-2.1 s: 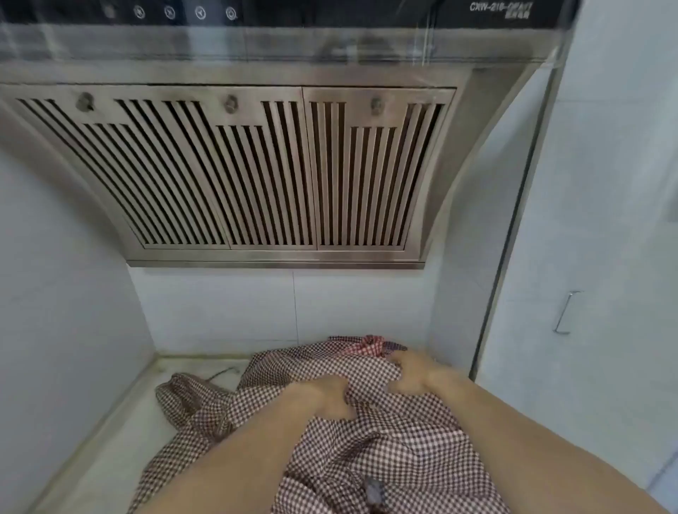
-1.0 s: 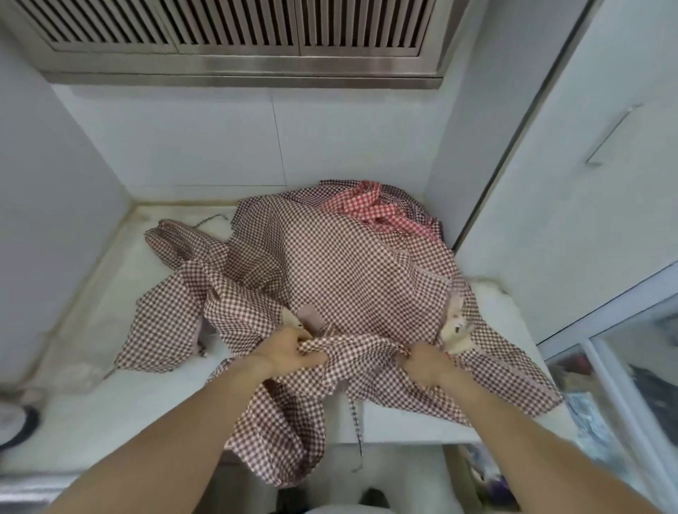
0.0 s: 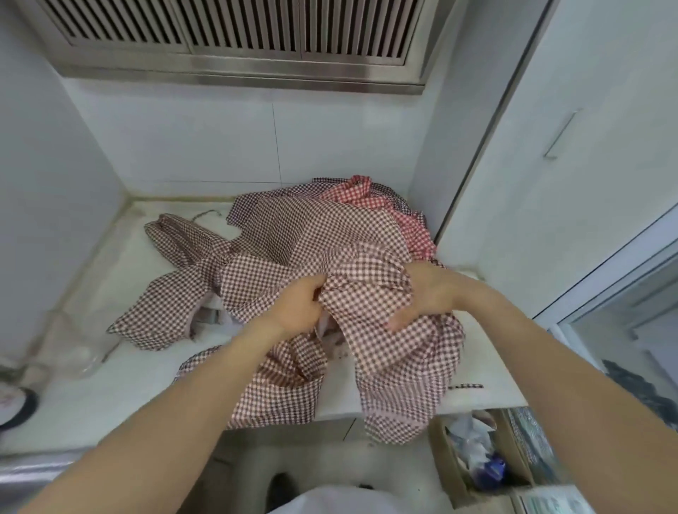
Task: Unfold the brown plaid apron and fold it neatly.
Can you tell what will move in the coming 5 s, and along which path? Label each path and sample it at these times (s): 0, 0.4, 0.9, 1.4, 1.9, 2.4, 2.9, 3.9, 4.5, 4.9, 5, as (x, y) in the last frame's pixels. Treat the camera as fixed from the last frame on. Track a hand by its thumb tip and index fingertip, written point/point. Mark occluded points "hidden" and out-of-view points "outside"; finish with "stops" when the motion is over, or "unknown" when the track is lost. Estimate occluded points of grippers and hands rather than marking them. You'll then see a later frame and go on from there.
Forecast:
brown plaid apron: (328, 291) (343, 282) (319, 297) (314, 298) (318, 299) (319, 293) (319, 299) (320, 294) (321, 297) (329, 301) (337, 300)
left hand: (328, 301)/(339, 291) (301, 216)/(305, 239) (380, 233)/(371, 234) (278, 246)/(287, 254) (293, 285)/(275, 305) (367, 297)/(363, 304) (327, 301)/(319, 334) (328, 294)/(322, 325) (358, 348)/(341, 306) (351, 303)/(349, 299) (362, 305)/(362, 298)
right hand: (385, 327)/(375, 277) (436, 234)/(448, 254) (366, 243)/(366, 227) (451, 243)/(442, 242) (534, 266)/(516, 262) (353, 340)/(356, 279) (391, 303)/(385, 305) (408, 319)/(404, 313) (408, 268)/(399, 279) (398, 313)/(404, 317) (392, 320)/(393, 291)

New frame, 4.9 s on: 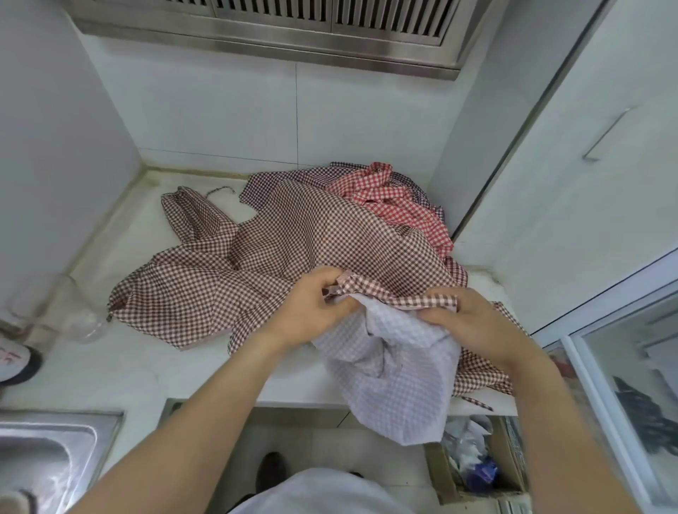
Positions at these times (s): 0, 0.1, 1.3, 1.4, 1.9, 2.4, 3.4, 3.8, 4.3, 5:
brown plaid apron: (339, 291) (347, 291) (395, 313) (398, 312) (388, 314) (394, 319) (428, 374) (410, 351) (390, 396) (359, 404)
left hand: (361, 296)/(359, 291) (373, 299)/(373, 291) (275, 225)/(267, 239) (273, 203)/(277, 209) (364, 281)/(354, 284) (382, 309)/(388, 328) (406, 411)/(395, 389) (350, 291)/(367, 298) (360, 331)/(362, 328) (349, 353)/(344, 367)
right hand: (410, 311)/(416, 316) (403, 318)/(407, 287) (563, 252)/(559, 274) (549, 268)/(536, 270) (419, 300)/(405, 295) (385, 359)/(377, 349) (450, 390)/(440, 384) (492, 395)/(491, 371) (383, 499)/(374, 498) (445, 388)/(445, 390)

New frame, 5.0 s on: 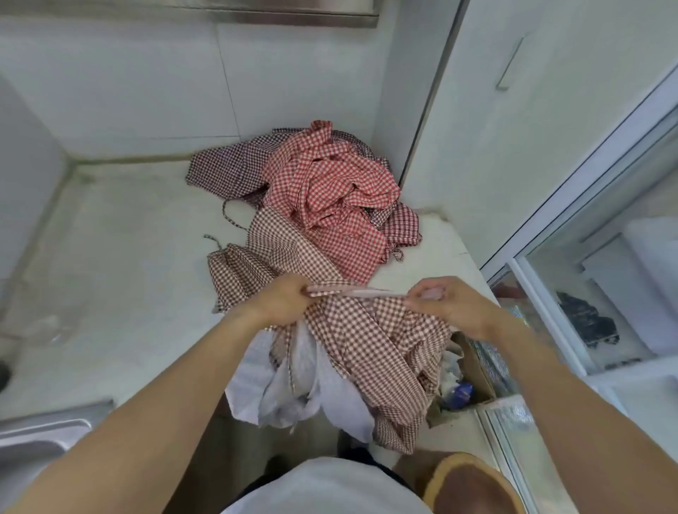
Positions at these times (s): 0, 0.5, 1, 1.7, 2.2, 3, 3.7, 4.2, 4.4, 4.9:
brown plaid apron: (334, 334) (354, 320) (377, 268) (422, 188) (409, 181) (406, 202) (399, 197) (387, 205) (379, 205) (377, 211)
left hand: (317, 294)/(315, 307) (322, 252)/(330, 250) (304, 117)/(308, 116) (316, 88)/(319, 107) (337, 102)/(323, 123) (403, 110)/(408, 70) (371, 48)/(377, 48) (304, 78)/(293, 71) (276, 72)/(268, 80) (300, 105)/(331, 109)
right hand: (402, 301)/(404, 306) (440, 276)/(442, 263) (502, 104)/(489, 104) outside outside outside outside outside outside outside

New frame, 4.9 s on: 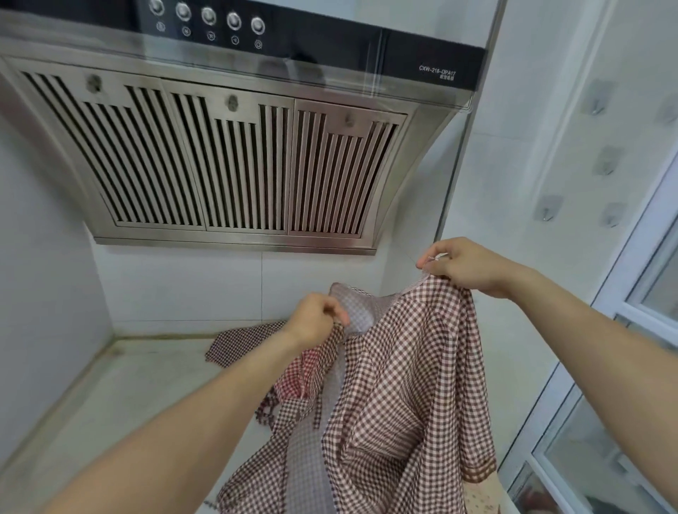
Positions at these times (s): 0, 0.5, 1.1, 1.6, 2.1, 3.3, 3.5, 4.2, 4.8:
brown plaid apron: (381, 413) (401, 409) (385, 392) (385, 400) (384, 408) (377, 414) (380, 407) (373, 355) (376, 388)
left hand: (322, 322)/(345, 327) (378, 350)/(362, 351) (340, 286)/(324, 291) (313, 304)/(322, 298) (314, 304)/(313, 310) (312, 312)/(305, 321) (294, 293)/(297, 300) (291, 195)/(285, 208) (372, 233)/(352, 243)
right hand: (424, 264)/(417, 268) (449, 267)/(444, 271) (463, 276)/(474, 268) (460, 274)/(467, 266) (464, 275)/(467, 270) (463, 277)/(464, 270) (455, 291)/(454, 277) (463, 204)/(459, 208) (362, 253)/(379, 263)

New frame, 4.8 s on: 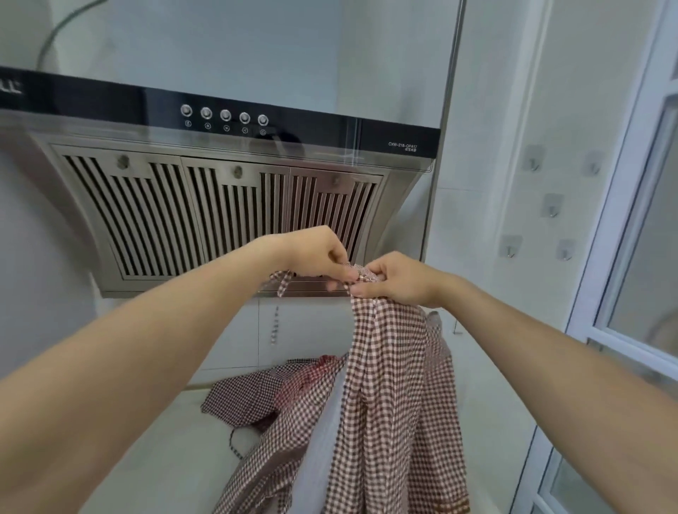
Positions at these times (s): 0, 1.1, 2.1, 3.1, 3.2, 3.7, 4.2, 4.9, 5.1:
brown plaid apron: (371, 408) (392, 447) (387, 469) (390, 484) (382, 495) (335, 496) (328, 501) outside outside
left hand: (358, 274)/(343, 283) (373, 357)/(365, 355) (319, 413)/(321, 420) (352, 443)/(348, 473) (341, 466)/(325, 475) (284, 410)/(249, 403) (272, 392)/(259, 404) (266, 438)/(254, 449) (298, 419)/(287, 430)
right hand: (352, 290)/(366, 298) (409, 283)/(403, 295) (433, 282)/(438, 298) (449, 287)/(457, 303) (466, 293)/(476, 313) (497, 332)/(506, 339) (494, 362)/(500, 366) (496, 427)/(500, 439) (492, 403)/(496, 410)

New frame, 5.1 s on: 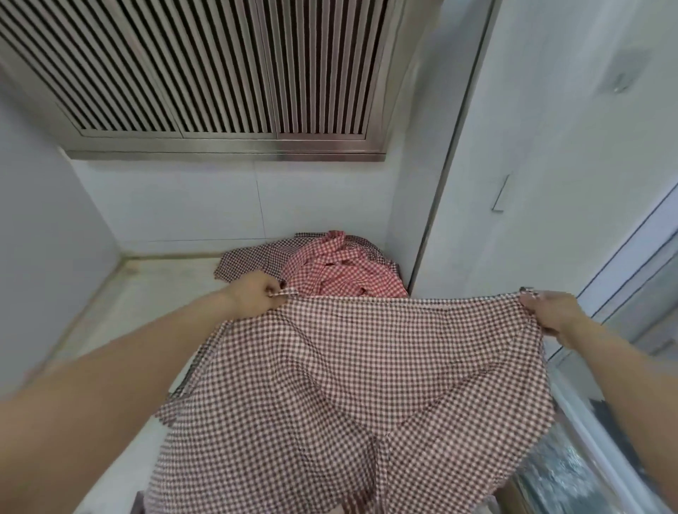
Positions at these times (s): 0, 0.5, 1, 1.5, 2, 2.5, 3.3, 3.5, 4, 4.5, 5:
brown plaid apron: (350, 408) (373, 404) (362, 391) (338, 383) (302, 372) (328, 371) (328, 374) (332, 379) (347, 371) (317, 370) (296, 357)
left hand: (288, 299)/(276, 309) (308, 305)/(304, 315) (310, 298)/(303, 312) (327, 298)/(320, 308) (286, 235)/(286, 249) (309, 305)/(308, 301) (211, 344)/(215, 344) (246, 337)/(249, 332) (290, 326)/(277, 328) (218, 307)/(195, 312) (229, 269)/(223, 282)
right hand: (522, 295)/(524, 301) (517, 300)/(526, 327) (505, 303)/(523, 320) (320, 313)/(323, 303) (315, 309)/(321, 308) (323, 298)/(325, 302) (357, 284)/(350, 276) (363, 292)/(347, 288) (378, 284)/(369, 275) (372, 286)/(377, 281) (303, 285)/(306, 260)

